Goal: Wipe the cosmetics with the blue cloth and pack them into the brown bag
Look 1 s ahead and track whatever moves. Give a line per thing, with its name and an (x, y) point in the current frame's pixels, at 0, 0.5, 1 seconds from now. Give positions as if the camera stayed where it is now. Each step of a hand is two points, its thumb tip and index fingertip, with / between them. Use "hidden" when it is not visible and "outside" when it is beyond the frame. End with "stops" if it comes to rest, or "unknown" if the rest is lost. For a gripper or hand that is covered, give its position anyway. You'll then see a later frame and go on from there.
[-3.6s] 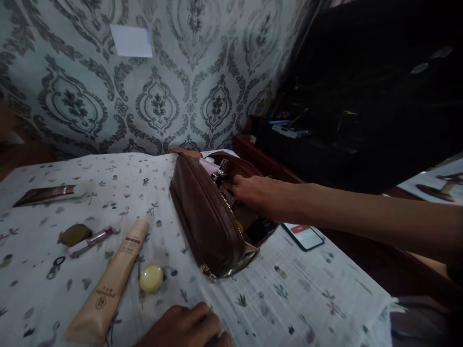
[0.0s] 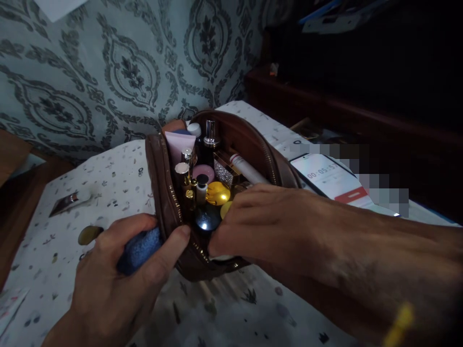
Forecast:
blue cloth: (139, 250) (147, 248) (154, 306)
left hand: (155, 248)/(166, 231) (156, 248)/(191, 226) (158, 299)/(172, 274)

